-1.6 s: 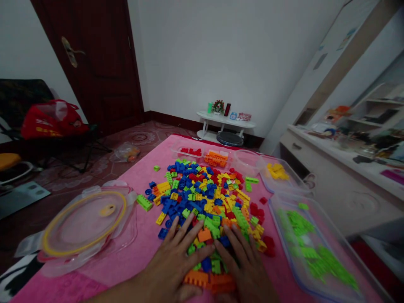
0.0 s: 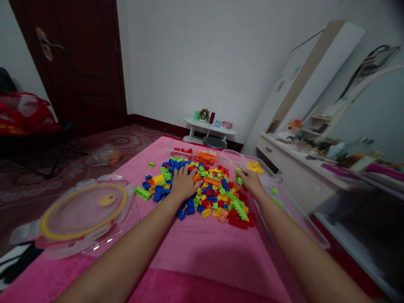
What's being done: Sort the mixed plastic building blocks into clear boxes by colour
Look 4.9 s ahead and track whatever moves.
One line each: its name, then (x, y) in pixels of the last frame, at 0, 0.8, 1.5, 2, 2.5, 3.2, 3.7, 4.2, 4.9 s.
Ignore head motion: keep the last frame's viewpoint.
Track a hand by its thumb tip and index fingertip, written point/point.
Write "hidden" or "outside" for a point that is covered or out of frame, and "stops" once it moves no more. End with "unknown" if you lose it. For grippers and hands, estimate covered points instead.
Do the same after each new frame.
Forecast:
long green block: (235, 201) (235, 201) (233, 197) (236, 193) (275, 192) hidden hidden hidden hidden
orange block: hidden hidden hidden hidden hidden (207, 181) (215, 173) (210, 173) (203, 149)
small orange block: hidden hidden hidden hidden hidden hidden (194, 176) (200, 173) (201, 152)
left hand: (202, 180)/(196, 169) (202, 181)/(197, 169) (202, 180)/(196, 169) (201, 181)/(196, 169) (202, 180)/(197, 170) (202, 180)/(197, 169) (197, 179)/(194, 174) (203, 165)/(201, 164) (203, 141)/(205, 143)

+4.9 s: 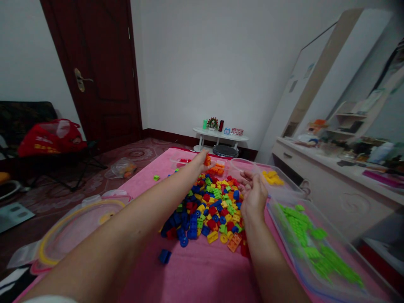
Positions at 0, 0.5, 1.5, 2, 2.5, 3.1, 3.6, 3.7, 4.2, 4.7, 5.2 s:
green studded block: hidden hidden (199, 181) (199, 181) (216, 186) (209, 180) hidden hidden hidden hidden hidden
left hand: (208, 151)/(210, 153) (212, 163)/(211, 160) (198, 174)/(202, 176) (195, 171)/(202, 170) (212, 177)/(220, 177) (208, 176)/(210, 171) (207, 176)/(208, 172) (207, 176)/(208, 172) (198, 181)/(200, 177) (185, 204)/(187, 195) (193, 213)/(197, 208)
right hand: (256, 174)/(246, 173) (237, 176)/(232, 178) (217, 197)/(208, 187) (217, 186)/(219, 182) (218, 183)/(215, 181) (210, 180)/(211, 175) (301, 192)/(299, 186) (292, 182)/(291, 177) (230, 202)/(226, 195) (212, 204)/(211, 201) (210, 201)/(204, 196)

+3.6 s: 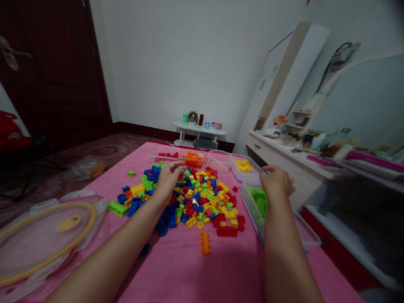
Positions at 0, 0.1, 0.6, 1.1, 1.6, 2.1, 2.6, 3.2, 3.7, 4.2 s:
handful of red blocks: hidden hidden hidden hidden (187, 191) (188, 180) (194, 182) (197, 181) (226, 173) (192, 166)
left hand: (184, 167)/(185, 163) (184, 167)/(186, 163) (176, 172)/(177, 168) (163, 195)/(164, 187) (172, 203)/(176, 198) (185, 173)/(184, 174) (194, 178)/(197, 171) (188, 171)/(194, 163) (185, 177)/(189, 174) (167, 168)/(171, 163)
right hand: (263, 174)/(262, 168) (256, 166)/(255, 162) (206, 188)/(203, 183) (190, 193)/(189, 190) (188, 190)/(183, 186) (188, 176)/(190, 177) (199, 173)/(193, 172) (202, 174)/(198, 172) (228, 166)/(229, 166) (193, 160)/(195, 159)

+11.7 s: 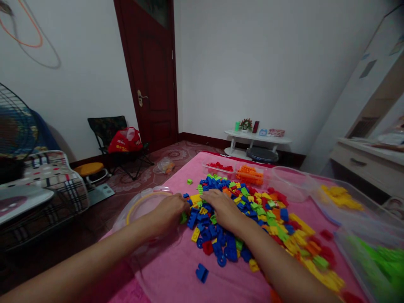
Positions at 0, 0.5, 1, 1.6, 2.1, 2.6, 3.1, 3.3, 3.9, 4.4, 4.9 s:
wide green block: (184, 216) (198, 195) (213, 204) (264, 203) (362, 191) hidden hidden hidden hidden hidden hidden
small green square block: hidden (232, 218) (232, 216) (272, 195) (367, 186) hidden hidden hidden hidden hidden hidden
left hand: (184, 215)/(187, 217) (193, 194)/(198, 196) (210, 209)/(216, 202) (259, 197)/(267, 193) (256, 198)/(254, 190) (258, 217)/(262, 206) (247, 205)/(252, 202) (242, 197)/(246, 194) (240, 192)/(242, 190) (265, 250)/(282, 249) (261, 242)/(266, 233)
right hand: (216, 207)/(200, 199) (230, 222)/(231, 217) (232, 219)/(227, 212) (261, 188)/(254, 191) (328, 190)/(329, 194) (345, 240)/(330, 218) (273, 227)/(269, 213) (278, 211)/(271, 205) (308, 225)/(300, 218) (297, 220)/(292, 205) (286, 225)/(281, 216)

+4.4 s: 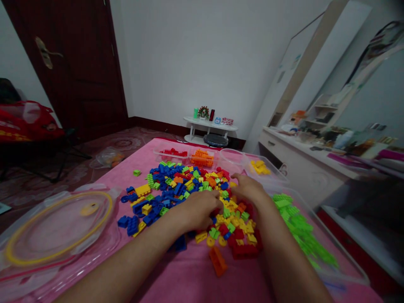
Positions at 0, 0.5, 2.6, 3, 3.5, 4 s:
handful of yellow blocks: hidden (229, 187) (257, 167) hidden hidden hidden
left hand: (209, 220)/(221, 215) (207, 214)/(211, 206) (203, 182)/(206, 176) (184, 176)/(189, 172) (175, 196)/(180, 184) (186, 193)/(187, 185)
right hand: (234, 189)/(232, 178) (225, 194)/(223, 189) (261, 150)/(258, 151) (217, 182)/(212, 174) (216, 190)/(211, 183) (205, 197)/(199, 190)

